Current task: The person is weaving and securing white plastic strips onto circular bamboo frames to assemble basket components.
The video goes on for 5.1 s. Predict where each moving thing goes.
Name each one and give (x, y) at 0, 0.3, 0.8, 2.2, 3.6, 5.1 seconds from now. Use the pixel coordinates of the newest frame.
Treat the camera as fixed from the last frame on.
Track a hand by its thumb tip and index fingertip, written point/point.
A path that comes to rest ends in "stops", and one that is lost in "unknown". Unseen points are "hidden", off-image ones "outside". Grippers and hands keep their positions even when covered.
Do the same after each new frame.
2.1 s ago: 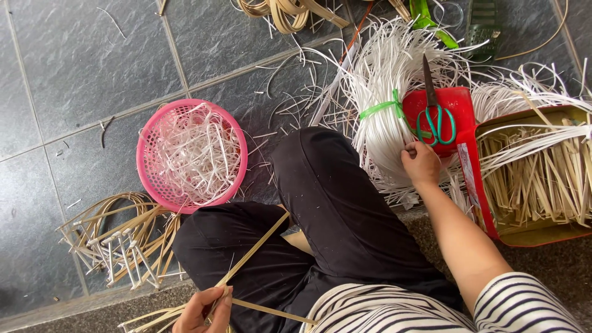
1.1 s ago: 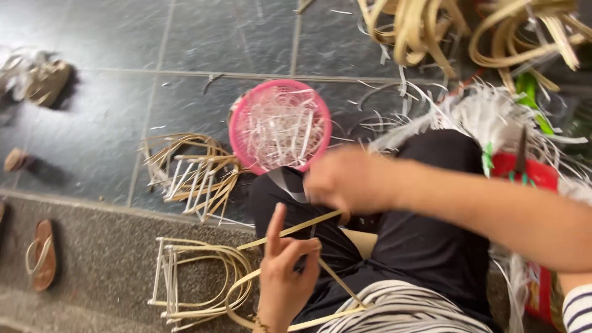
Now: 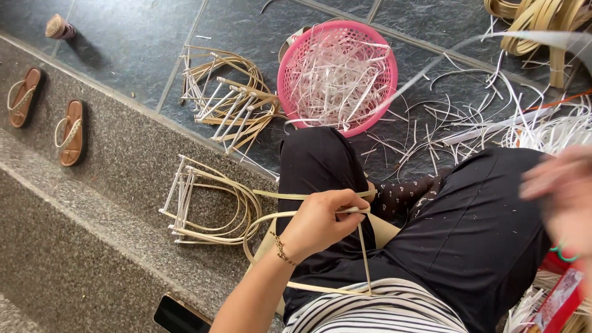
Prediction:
curved bamboo frame with crosspiece: (363, 248) (364, 248) (366, 254) (293, 227) (370, 254) (354, 248)
white plastic strip: (426, 72) (457, 149) (466, 211) (456, 230) (400, 211) (475, 180)
left hand: (360, 217)/(364, 207) (365, 221)/(369, 210) (369, 222)/(375, 213) (386, 237)/(376, 230) (366, 228)/(371, 219) (345, 215)/(338, 212)
right hand: (524, 184)/(514, 172) (398, 232)/(398, 222) (384, 228)/(380, 218) (375, 205)/(382, 204) (382, 258)/(385, 254) unknown

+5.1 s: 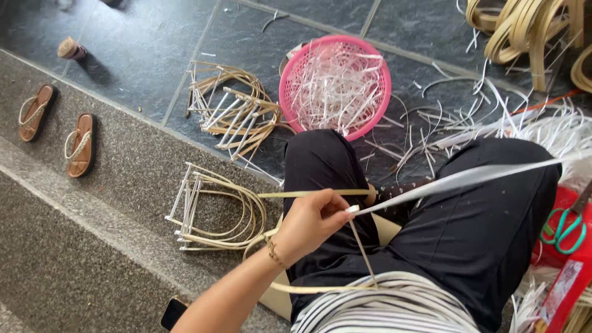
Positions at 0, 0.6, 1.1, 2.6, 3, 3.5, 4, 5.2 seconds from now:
curved bamboo frame with crosspiece: (360, 245) (377, 259) (281, 222) (374, 187) (367, 186) (393, 182) (343, 148) (391, 203)
white plastic strip: (472, 177) (361, 187) (372, 203) (440, 156) (413, 154) (384, 159) (433, 194) (463, 216)
left hand: (351, 214)/(344, 212) (371, 243)/(365, 238) (362, 221)/(363, 214) (364, 177)/(367, 178) (350, 170)/(353, 175) (347, 187)/(335, 188) (303, 146)/(293, 149) (359, 195)/(353, 192)

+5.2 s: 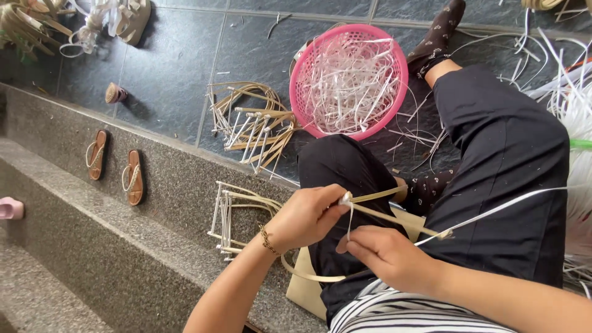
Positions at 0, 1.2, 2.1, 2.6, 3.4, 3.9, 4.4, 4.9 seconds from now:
curved bamboo frame with crosspiece: (384, 216) (379, 225) (376, 231) (402, 240) (375, 223) (377, 215) (394, 253) (381, 232)
white plastic strip: (472, 220) (518, 230) (384, 224) (389, 203) (382, 236) (455, 214) (375, 232) (388, 225)
left hand: (347, 213)/(342, 209) (358, 232)/(349, 226) (357, 238)/(349, 236) (361, 238)/(363, 234) (357, 224)/(356, 227) (359, 224)/(346, 220) (363, 249)/(353, 245) (366, 239)/(353, 235)
right hand: (352, 250)/(345, 253) (389, 255)/(390, 259) (400, 226)/(391, 230) (401, 194)/(389, 185) (395, 235)/(396, 247) (390, 258)/(370, 249) (382, 232)/(387, 238) (400, 226)/(397, 238)

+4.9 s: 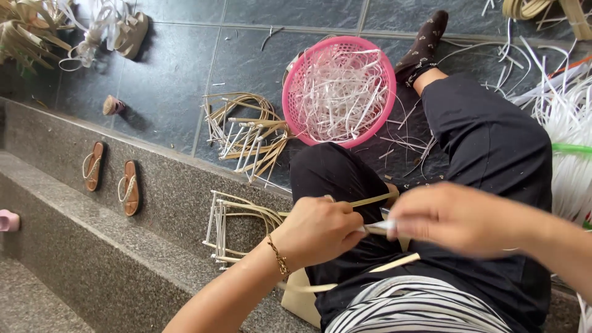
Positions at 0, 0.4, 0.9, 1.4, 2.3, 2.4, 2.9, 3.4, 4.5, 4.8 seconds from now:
curved bamboo frame with crosspiece: (377, 231) (396, 247) (397, 244) (390, 242) (385, 233) (378, 219) (384, 215) (387, 219) (385, 233) (388, 236)
white plastic strip: (384, 225) (373, 204) (374, 211) (378, 205) (383, 199) (382, 233) (373, 238) (375, 240) (382, 209) (386, 222)
left hand: (363, 239)/(350, 234) (364, 245)/(352, 239) (364, 243)/(357, 240) (365, 238)/(357, 236) (365, 232)/(354, 231) (362, 221)/(349, 222) (360, 218)/(350, 220) (362, 219)/(352, 222) (371, 235)/(359, 234) (377, 236)/(369, 234)
right hand: (396, 225)/(393, 237) (382, 198)/(381, 208) (382, 214)/(380, 221) (388, 206)/(388, 213) (395, 198)/(392, 206) (401, 239)/(391, 241) (393, 255)/(381, 252) (390, 265)/(381, 268) (393, 214)/(391, 220) (391, 229)/(386, 235)

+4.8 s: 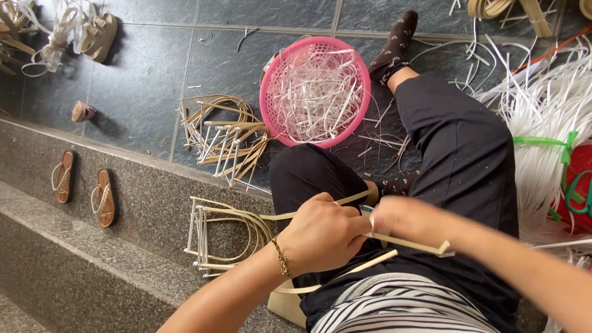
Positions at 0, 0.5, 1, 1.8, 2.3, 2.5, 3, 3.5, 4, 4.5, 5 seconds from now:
curved bamboo frame with crosspiece: (375, 236) (370, 239) (365, 235) (362, 234) (363, 229) (368, 239) (364, 240) (360, 231) (360, 225) (360, 232) (338, 232)
white plastic strip: (372, 222) (372, 237) (375, 242) (378, 227) (370, 243) (375, 223) (374, 219) (378, 229) (368, 241) (371, 246) (376, 234)
left hand: (364, 236)/(356, 234) (369, 248)/(359, 242) (360, 247)/(348, 247) (363, 245)/(351, 242) (362, 238)/(350, 236) (367, 245)/(359, 242) (366, 246)/(356, 243) (362, 241)/(351, 238) (361, 234)/(350, 233) (365, 240)/(358, 236) (369, 246)/(363, 244)
right hand: (377, 229)/(373, 234) (381, 236)/(372, 237) (387, 248)/(390, 258) (384, 237)/(386, 243) (386, 266)/(380, 269) (382, 228)/(385, 227) (385, 216)/(388, 228) (385, 234)/(383, 241) (385, 264)/(378, 264) (380, 263)/(376, 268) (383, 243)/(381, 248)

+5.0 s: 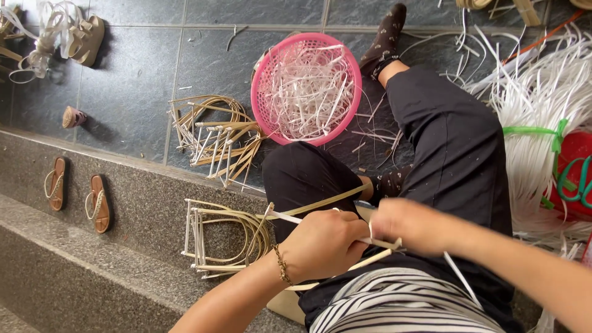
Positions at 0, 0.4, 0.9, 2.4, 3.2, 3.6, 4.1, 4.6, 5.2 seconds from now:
curved bamboo frame with crosspiece: (333, 230) (329, 229) (318, 221) (309, 220) (271, 146) (288, 215) (282, 220) (280, 228) (290, 292)
white plastic strip: (371, 230) (370, 235) (372, 222) (374, 223) (295, 161) (310, 182) (319, 190) (295, 234) (302, 224)
left hand: (365, 244)/(359, 241) (363, 243)/(357, 241) (362, 235)/(350, 235) (369, 242)/(365, 237) (309, 176)/(309, 170) (324, 215)/(329, 207) (330, 224)/(338, 211) (339, 241)/(334, 223) (306, 264)/(316, 264)
right hand: (379, 239)/(377, 244) (374, 241)/(374, 248) (383, 236)/(378, 247) (378, 228)/(380, 236) (382, 248)/(382, 238) (358, 227)/(341, 214) (349, 236)/(336, 220) (340, 244)/(330, 220) (332, 283)/(326, 270)

